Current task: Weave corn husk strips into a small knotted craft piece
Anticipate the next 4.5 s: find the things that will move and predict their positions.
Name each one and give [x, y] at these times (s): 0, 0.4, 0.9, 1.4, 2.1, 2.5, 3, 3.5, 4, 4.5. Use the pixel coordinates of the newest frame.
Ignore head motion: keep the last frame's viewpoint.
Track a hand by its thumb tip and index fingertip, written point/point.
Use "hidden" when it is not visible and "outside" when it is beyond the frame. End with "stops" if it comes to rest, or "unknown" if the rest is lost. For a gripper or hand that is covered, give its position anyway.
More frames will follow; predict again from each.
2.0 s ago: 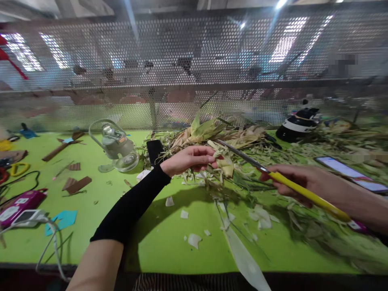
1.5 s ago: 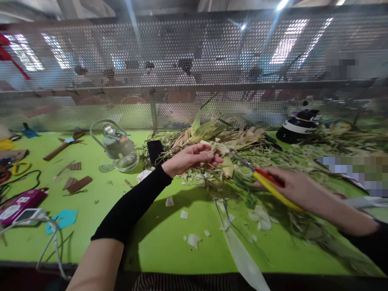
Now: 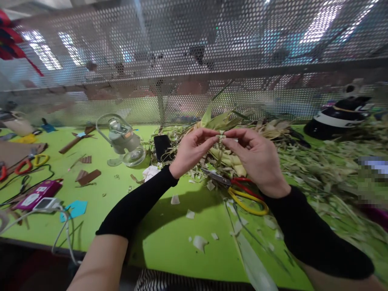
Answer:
small woven corn husk piece: [221, 137] [221, 136] [223, 137] [225, 139] [226, 144] [222, 137] [194, 123] [187, 123] [195, 141] [197, 137]
left hand: [225, 137]/[218, 137] [220, 134]/[217, 134] [223, 134]/[218, 136] [232, 139]/[222, 141] [228, 141]/[221, 145] [228, 145]/[223, 143] [196, 128]/[197, 128] [188, 125]/[189, 124] [198, 143]/[198, 142] [201, 146]/[198, 138]
right hand: [221, 137]/[221, 136] [223, 136]/[221, 138] [224, 137]/[222, 137] [227, 141]/[226, 139] [226, 139]/[225, 142] [227, 133]/[226, 134] [206, 147]/[205, 148] [198, 159]/[198, 161] [201, 156]/[204, 161] [180, 186]/[179, 190]

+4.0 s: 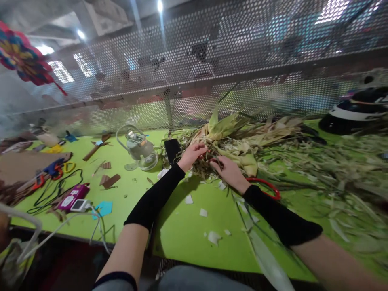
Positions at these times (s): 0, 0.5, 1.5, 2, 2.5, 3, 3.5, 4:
small woven corn husk piece: [204, 145] [205, 141] [197, 107] [197, 110] [198, 137] [199, 135] [189, 141] hidden
left hand: [207, 147]/[207, 146] [210, 149]/[207, 143] [203, 119]/[200, 113] [201, 122]/[199, 122] [198, 139]/[199, 136] [201, 139]/[200, 136] [188, 145]/[187, 142] [218, 157]/[218, 155]
right hand: [210, 160]/[214, 163] [192, 188]/[192, 192] [195, 188]/[194, 192] [195, 188]/[194, 191] [193, 189]/[193, 192] [194, 190]/[192, 191] [194, 186]/[195, 188] [239, 153]/[249, 157]

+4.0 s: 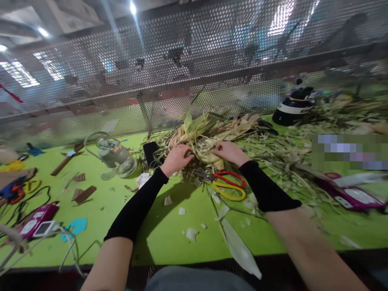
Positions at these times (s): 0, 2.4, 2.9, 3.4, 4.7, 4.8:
pale yellow corn husk bunch: [210, 156] [199, 149] [194, 141] [193, 137] [188, 132] [191, 132]
left hand: [192, 155]/[192, 152] [196, 143]/[201, 143] [193, 140]/[191, 137] [184, 131]/[194, 138] [191, 139]/[187, 130] [194, 139]/[190, 131]
right hand: [210, 149]/[219, 151] [211, 134]/[208, 133] [192, 151]/[199, 133] unknown

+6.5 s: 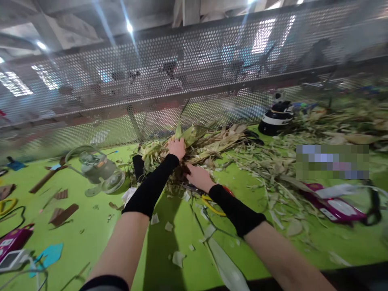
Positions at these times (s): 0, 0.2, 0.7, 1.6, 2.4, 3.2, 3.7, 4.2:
green leafy corn husk bunch: [184, 137] [186, 135] [188, 151] [181, 172] [182, 180] [188, 195] [199, 145] hidden
single husk with long green tip: hidden hidden hidden hidden [214, 177] [222, 187] [221, 154] [217, 154]
left hand: [183, 148]/[182, 141] [183, 145]/[183, 138] [188, 156]/[186, 148] [190, 186]/[184, 173] [193, 188]/[197, 191] [191, 198]/[199, 210] [194, 156]/[197, 159] unknown
right hand: [184, 175]/[186, 169] [182, 174]/[184, 169] [190, 158]/[184, 157] unknown

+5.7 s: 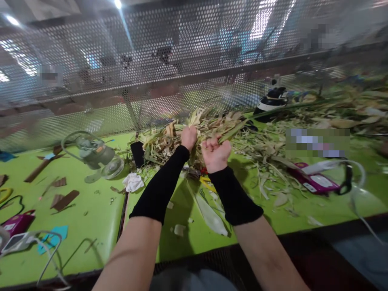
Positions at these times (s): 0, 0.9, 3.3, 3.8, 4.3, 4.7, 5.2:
green leafy corn husk bunch: [195, 121] [190, 129] stops
single husk with long green tip: [227, 135] [223, 145] [207, 150] [196, 153] [185, 153] [188, 157] [184, 162]
left hand: [192, 130]/[196, 133] [196, 123]/[194, 124] [200, 165]/[193, 159] [187, 147]/[189, 153] [187, 148]/[185, 151] [188, 151]/[185, 157] [192, 155]/[186, 160]
right hand: [218, 137]/[219, 137] [228, 136]/[227, 136] [205, 139]/[196, 148] [194, 149]/[200, 149] [186, 155]/[194, 155] [192, 156]/[190, 153] [184, 159]/[187, 162]

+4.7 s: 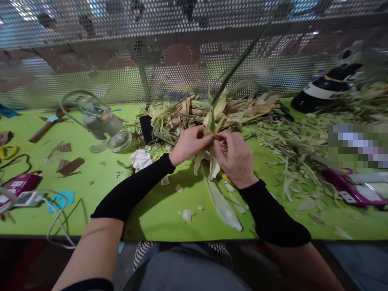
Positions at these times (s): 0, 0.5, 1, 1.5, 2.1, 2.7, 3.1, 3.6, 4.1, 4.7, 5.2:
green leafy corn husk bunch: [218, 109] [218, 109] [218, 109] [218, 109] [218, 109] [218, 109] [225, 100] [226, 100] [220, 111] [224, 119] [217, 116]
single husk with long green tip: [213, 141] [210, 147] [221, 149] [219, 128] [217, 137] [195, 117] [196, 102] stops
left hand: [213, 135]/[207, 141] [219, 140]/[209, 145] [213, 135]/[210, 143] [216, 139]/[210, 139] [213, 139]/[210, 134] [188, 116]/[188, 113] [214, 115]/[211, 109] [220, 117]/[218, 122] [214, 119]/[210, 121] [211, 125]/[212, 118] [221, 133]/[218, 131]
right hand: [216, 141]/[214, 137] [208, 143]/[208, 147] [218, 134]/[215, 143] [216, 141]/[220, 148] [218, 140]/[220, 143] [214, 123]/[223, 131] [217, 107]/[220, 111] [215, 121]/[218, 124] [215, 122]/[217, 118] [232, 108]/[235, 114] [221, 119]/[225, 121]

